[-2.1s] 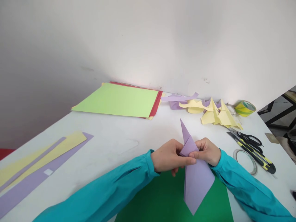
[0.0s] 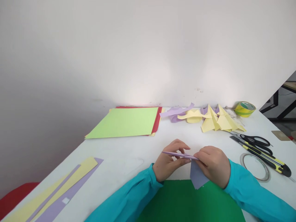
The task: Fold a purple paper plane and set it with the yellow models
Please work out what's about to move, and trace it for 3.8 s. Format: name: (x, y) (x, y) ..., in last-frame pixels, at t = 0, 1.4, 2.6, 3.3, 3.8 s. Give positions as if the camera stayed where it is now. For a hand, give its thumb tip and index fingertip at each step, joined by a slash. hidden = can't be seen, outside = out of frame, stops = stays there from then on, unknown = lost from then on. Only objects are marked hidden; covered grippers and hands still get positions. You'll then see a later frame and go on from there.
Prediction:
purple folded paper plane: (195, 168) (196, 175) (189, 173) (189, 178) (189, 180)
left hand: (191, 159)/(191, 153) (180, 144)/(182, 146) (186, 152)/(183, 151) stops
right hand: (195, 156)/(197, 162) (195, 149)/(188, 156) (193, 156)/(198, 152) (190, 160)/(198, 155) (191, 153)/(197, 155)

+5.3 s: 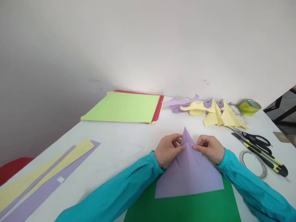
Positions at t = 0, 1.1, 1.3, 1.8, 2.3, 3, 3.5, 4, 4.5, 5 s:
purple folded paper plane: (189, 171) (194, 176) (193, 177) (192, 178) (191, 178) (196, 177) (198, 175) (200, 181) (195, 178) (196, 180)
left hand: (186, 147)/(185, 138) (191, 145)/(188, 145) (191, 143)/(187, 148) (193, 147)/(187, 152) (195, 155)/(192, 151) (196, 156)/(187, 149) (194, 150)/(192, 147) (201, 163)/(199, 152) (194, 155)/(193, 164) (196, 159)/(192, 171)
right hand: (192, 148)/(198, 148) (194, 149)/(197, 146) (194, 149)/(196, 145) (191, 154)/(194, 151) (192, 156)/(197, 145) (196, 153)/(193, 150) (198, 147)/(195, 146) (195, 152)/(192, 154) (193, 153)/(194, 155) (198, 148)/(199, 139)

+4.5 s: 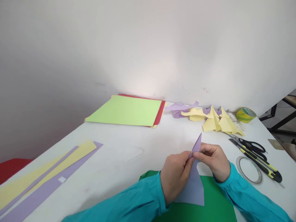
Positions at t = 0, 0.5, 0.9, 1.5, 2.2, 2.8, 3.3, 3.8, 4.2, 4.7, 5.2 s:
purple folded paper plane: (194, 179) (195, 180) (194, 183) (193, 173) (194, 179) (186, 148) (184, 142) (184, 146) (200, 171) (200, 171) (201, 178)
left hand: (193, 157)/(192, 166) (195, 161)/(192, 173) (196, 162)/(191, 174) (200, 164)/(193, 166) (203, 171)/(200, 166) (185, 140)/(185, 140) (181, 137)/(181, 137) (185, 141)/(185, 141) (197, 159)/(199, 156) (192, 148)/(192, 154) (185, 139)/(187, 144)
right hand: (193, 155)/(194, 158) (197, 150)/(198, 142) (200, 145)/(199, 149) (198, 146)/(200, 149) (197, 146)/(202, 151) (194, 157)/(197, 160) (200, 148)/(194, 147) (197, 149)/(194, 145) (198, 153)/(195, 157) (197, 152)/(197, 160) (195, 158)/(196, 165)

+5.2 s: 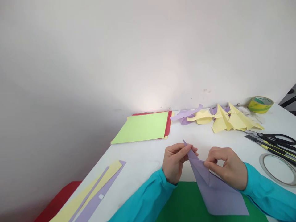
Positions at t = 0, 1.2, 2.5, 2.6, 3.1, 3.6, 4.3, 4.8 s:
purple folded paper plane: (214, 185) (211, 179) (212, 176) (213, 176) (215, 167) (215, 165) (215, 160) (218, 160)
left hand: (191, 146)/(194, 150) (200, 152)/(198, 161) (213, 172)/(211, 165) (213, 172)/(210, 164) (212, 164)/(217, 178) (212, 165)/(220, 177) (213, 167)/(217, 182) (216, 175)/(215, 193)
right hand: (205, 163)/(208, 171) (205, 156)/(208, 161) (206, 155)/(208, 160) (206, 154)/(207, 160) (211, 143)/(213, 147) (211, 144)/(212, 148) (210, 146)/(213, 145) (211, 144)/(215, 142)

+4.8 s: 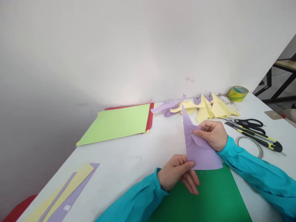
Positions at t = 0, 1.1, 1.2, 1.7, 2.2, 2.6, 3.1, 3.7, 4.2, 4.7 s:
purple folded paper plane: (199, 148) (172, 141) (166, 136) (166, 135) (167, 136) (166, 136) (169, 138) (170, 140) (170, 140) (185, 147)
left hand: (197, 163)/(196, 179) (165, 134)/(161, 131) (157, 130)/(153, 127) (156, 128)/(153, 119) (158, 129)/(155, 121) (158, 130)/(156, 123) (163, 133)/(161, 126) (166, 136)/(166, 135) (169, 139)/(169, 137) (173, 136)/(175, 134)
right hand: (192, 134)/(197, 132) (195, 137)/(188, 140) (195, 143)/(188, 139) (194, 134)/(193, 137) (194, 133)/(195, 138) (193, 133)/(193, 134) (192, 133)/(191, 134) (191, 137)/(191, 140) (190, 140)/(190, 142) (192, 140)/(193, 142)

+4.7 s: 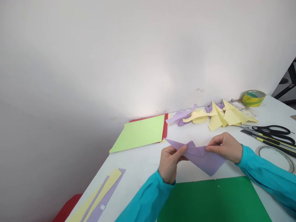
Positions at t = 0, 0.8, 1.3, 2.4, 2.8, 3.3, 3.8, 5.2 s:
purple folded paper plane: (199, 155) (209, 165) (207, 166) (203, 158) (203, 158) (202, 157) (200, 155) (200, 154)
left hand: (187, 145)/(189, 143) (185, 142)/(189, 147) (179, 141)/(188, 144) (178, 141)/(180, 140) (177, 140)/(180, 140) (178, 141)/(179, 138) (178, 141)/(178, 139) (176, 140)/(178, 137)
right hand: (206, 149)/(207, 151) (202, 156)/(211, 163) (200, 156)/(212, 162) (202, 151)/(209, 158) (201, 151)/(208, 158) (202, 151)/(207, 156) (203, 152)/(205, 154) (204, 152)/(205, 154)

